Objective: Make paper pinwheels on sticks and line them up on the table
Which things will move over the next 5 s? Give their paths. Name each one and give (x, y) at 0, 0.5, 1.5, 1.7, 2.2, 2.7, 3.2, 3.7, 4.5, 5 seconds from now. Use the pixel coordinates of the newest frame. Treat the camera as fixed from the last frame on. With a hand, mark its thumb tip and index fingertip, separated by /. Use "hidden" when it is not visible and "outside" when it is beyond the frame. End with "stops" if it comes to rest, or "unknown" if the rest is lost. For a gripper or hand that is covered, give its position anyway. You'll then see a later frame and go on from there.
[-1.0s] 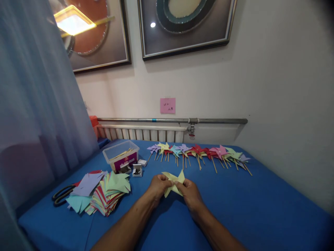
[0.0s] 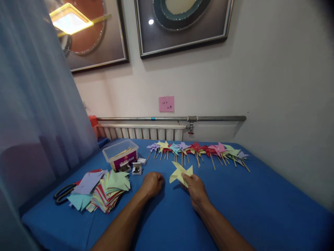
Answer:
yellow paper pinwheel: (181, 174) (180, 175) (180, 175) (181, 175) (179, 176) (176, 178) stops
left hand: (161, 181)/(164, 182) (160, 183)/(165, 183) (161, 185)/(161, 188) (160, 185)/(161, 188) (167, 174)/(165, 176) (173, 179)/(173, 181) stops

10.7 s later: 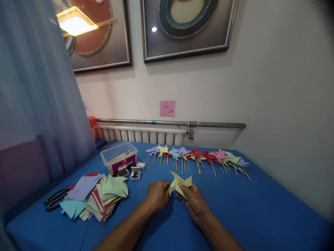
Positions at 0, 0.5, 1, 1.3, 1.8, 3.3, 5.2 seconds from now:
yellow paper pinwheel: (179, 184) (181, 184) (181, 184) (181, 184) (181, 184) (177, 169) (165, 160)
left hand: (167, 189)/(170, 193) (168, 189)/(172, 195) (168, 189)/(171, 195) (168, 190)/(171, 196) (169, 190)/(172, 198) (168, 186)/(168, 191) (172, 178)/(166, 182)
right hand: (177, 182)/(180, 181) (178, 182)/(180, 181) (177, 183)/(179, 183) (177, 183)/(180, 182) (178, 182)/(180, 180) (184, 175)/(184, 175) (167, 192)/(170, 199)

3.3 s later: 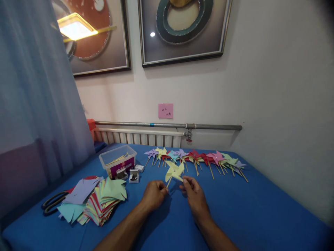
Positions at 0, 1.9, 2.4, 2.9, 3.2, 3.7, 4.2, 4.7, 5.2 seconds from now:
yellow paper pinwheel: (174, 172) (163, 162) (162, 162) (161, 160) (168, 157) (241, 157) (240, 159) stops
wooden stick: (169, 183) (165, 188) (165, 186) (166, 184) (173, 179) (250, 175) (251, 176) (253, 177) (253, 179)
left hand: (166, 189)/(166, 193) (170, 181)/(164, 185) (169, 181)/(164, 185) (172, 183)/(166, 188) (171, 186)/(166, 191) (170, 193)/(168, 196) stops
right hand: (181, 177)/(182, 177) (165, 195)/(168, 201) (167, 197)/(168, 202) (169, 197)/(169, 202) (178, 190)/(177, 193) (255, 183)/(253, 189) unknown

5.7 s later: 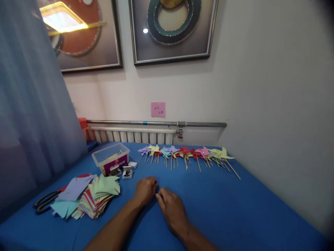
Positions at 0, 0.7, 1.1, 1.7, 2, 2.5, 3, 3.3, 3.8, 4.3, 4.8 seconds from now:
light green paper square: (107, 185) (107, 185) (107, 185) (110, 183) (111, 181) (164, 175) (164, 180) (163, 179) (167, 181) (169, 182) (171, 184)
left hand: (155, 183)/(156, 186) (106, 192)/(110, 187) (111, 191)/(113, 189) (108, 187)/(109, 193) (106, 172)/(109, 172) (160, 168)/(156, 171) (161, 174)/(157, 177) (161, 174)/(156, 176) (165, 178)/(161, 180) (165, 179)/(160, 179) (166, 180)/(163, 181)
right hand: (159, 193)/(160, 200) (160, 189)/(164, 199) (160, 189)/(164, 199) (161, 189)/(164, 199) (161, 188)/(164, 197) (173, 175)/(167, 177) (167, 177)/(163, 174) (170, 176)/(164, 177) (168, 178)/(167, 178) (170, 177)/(169, 176) (168, 179)/(169, 176)

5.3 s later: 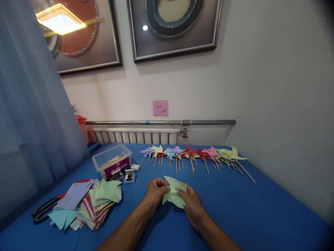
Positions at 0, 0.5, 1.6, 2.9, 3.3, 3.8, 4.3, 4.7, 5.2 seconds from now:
light green paper square: (175, 192) (173, 193) (174, 196) (173, 194) (171, 195) (171, 194) (171, 195) (168, 189) (170, 192)
right hand: (173, 185)/(173, 182) (178, 180)/(173, 182) unknown

